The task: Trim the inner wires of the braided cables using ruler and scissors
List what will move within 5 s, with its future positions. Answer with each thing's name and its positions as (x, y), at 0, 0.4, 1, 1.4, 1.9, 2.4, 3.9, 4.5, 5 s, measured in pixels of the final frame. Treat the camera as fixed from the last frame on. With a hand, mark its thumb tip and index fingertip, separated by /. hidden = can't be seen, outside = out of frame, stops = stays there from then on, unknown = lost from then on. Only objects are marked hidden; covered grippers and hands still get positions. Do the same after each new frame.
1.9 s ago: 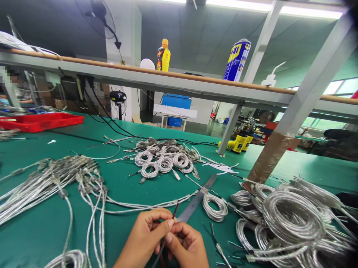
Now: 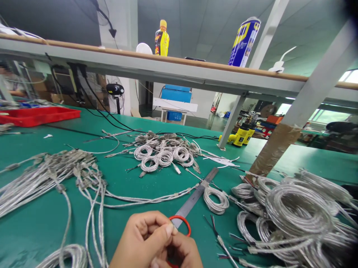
silver braided cable: (166, 240) (164, 236) (174, 230) (174, 230) (173, 229) (173, 229) (162, 237) (154, 230) (154, 229)
left hand: (174, 226)/(170, 240) (176, 217)/(178, 223) (182, 223)/(182, 236) (180, 226)/(181, 239) (182, 228)/(178, 240) (183, 228)/(181, 240) (173, 212)/(174, 222) (171, 204)/(171, 215) (171, 206)/(171, 216)

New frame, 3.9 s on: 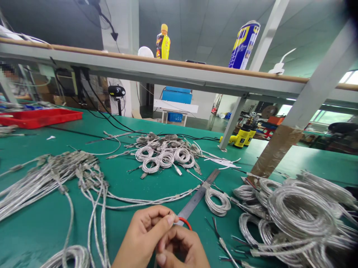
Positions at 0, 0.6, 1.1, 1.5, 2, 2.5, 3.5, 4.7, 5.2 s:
red-handled scissors: (177, 238) (174, 242) (182, 234) (184, 236) (187, 237) (187, 236) (187, 237) (180, 235) (177, 241)
silver braided cable: (164, 238) (156, 231) (156, 230) (157, 231) (159, 230) (158, 231) (158, 230) (160, 230) (165, 229)
left hand: (175, 213)/(176, 223) (172, 205)/(173, 217) (173, 207)/(173, 217) (173, 212)/(172, 221) (174, 213)/(172, 221) (174, 212)/(173, 221) (174, 209)/(172, 219) (174, 205)/(175, 212) (174, 207)/(177, 218)
right hand: (159, 253)/(161, 252) (186, 247)/(175, 237) (166, 237)/(175, 233) (169, 241)/(186, 243) (173, 239)/(190, 245) (171, 238)/(187, 244) (169, 238)/(191, 246) (181, 241)/(177, 234) (191, 217)/(185, 218)

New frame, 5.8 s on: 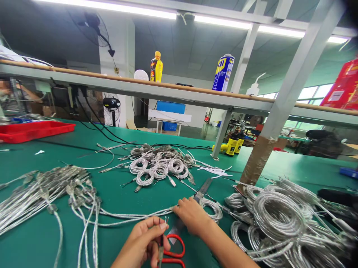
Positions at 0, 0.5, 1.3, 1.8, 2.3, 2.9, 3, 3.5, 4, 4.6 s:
steel ruler: (193, 204) (192, 207) (184, 205) (184, 197) (197, 198) (199, 195) (200, 195) (201, 193) (205, 192) (202, 193)
silver braided cable: (162, 243) (161, 247) (142, 234) (140, 235) (144, 237) (147, 239) (147, 240) (147, 242) (151, 240) (149, 247)
left hand: (168, 222)/(164, 232) (167, 224)/(165, 235) (158, 211)/(152, 222) (156, 209)/(151, 220) (163, 215)/(159, 226) (164, 217)/(161, 228) (164, 218)/(162, 229) (164, 219)/(163, 231) (165, 216)/(167, 225) (166, 223)/(169, 239)
right hand: (187, 223)/(178, 214) (190, 227)/(179, 216) (164, 201)/(171, 213) (159, 220)/(169, 220) (176, 190)/(184, 206) (179, 189)/(189, 203) (179, 189)/(189, 203) (180, 188)/(190, 201) (183, 185)/(192, 198) (181, 190)/(189, 203)

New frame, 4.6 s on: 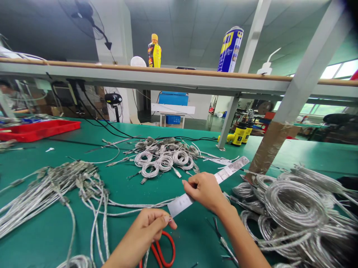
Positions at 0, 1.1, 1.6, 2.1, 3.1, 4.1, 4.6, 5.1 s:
steel ruler: (209, 184) (206, 195) (204, 208) (198, 184) stops
silver braided cable: (155, 237) (157, 255) hidden hidden hidden hidden hidden hidden
silver braided cable: (151, 205) (151, 205) (151, 205) (165, 203) (164, 209) (169, 215) (168, 217) (163, 224)
left hand: (171, 214)/(176, 229) outside unknown
right hand: (186, 181)/(195, 194) (187, 195)/(191, 203) (189, 199)/(186, 200) (179, 195)/(174, 196) (178, 210)/(181, 188) (180, 204)/(176, 204) (174, 210)/(167, 214) (161, 227)/(166, 223)

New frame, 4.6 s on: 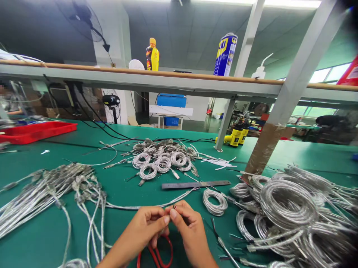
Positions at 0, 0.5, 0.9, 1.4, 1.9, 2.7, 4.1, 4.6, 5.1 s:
silver braided cable: (166, 217) (160, 224) (158, 226) (155, 231) (156, 228) (161, 233) (166, 228) (167, 218) (161, 218)
left hand: (174, 219)/(171, 230) (171, 213)/(170, 220) (169, 212)/(170, 213) (168, 211)/(169, 213) (170, 213)/(171, 218) (172, 218)/(167, 227) (171, 227)/(168, 243) (164, 229)/(172, 226) (166, 209)/(167, 215)
right hand: (172, 210)/(165, 215) (158, 227)/(164, 224) (158, 231)/(157, 228) (152, 244)/(161, 242) (156, 234)/(163, 234) (171, 213)/(166, 220) (171, 219)/(171, 223) (171, 214)/(166, 216) (160, 228)/(160, 222)

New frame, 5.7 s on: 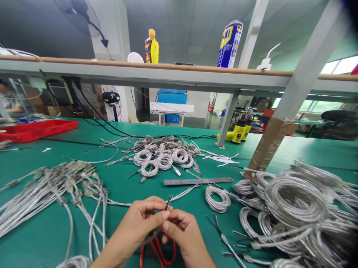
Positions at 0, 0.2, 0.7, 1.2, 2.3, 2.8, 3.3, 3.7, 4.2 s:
red-handled scissors: (158, 249) (158, 249) (158, 249) (158, 249) (158, 249) (158, 249) (158, 247) (170, 231) (178, 229)
silver braided cable: (162, 223) (161, 222) (159, 226) (156, 235) (161, 231) (160, 232) (153, 231) (150, 229) (148, 227)
left hand: (171, 214)/(171, 218) (170, 211)/(171, 218) (168, 207)/(171, 210) (172, 210)/(174, 210) (176, 215)/(177, 225) (173, 210)/(173, 223) (172, 207)/(174, 210) (168, 202)/(168, 208) (165, 200)/(165, 207)
right hand: (163, 225)/(160, 221) (163, 223)/(157, 220) (161, 232)/(157, 240) (157, 235)/(151, 236) (172, 211)/(169, 210) (175, 207)/(171, 212) (158, 263)/(162, 243) (178, 232)/(174, 228) (165, 228)/(177, 231)

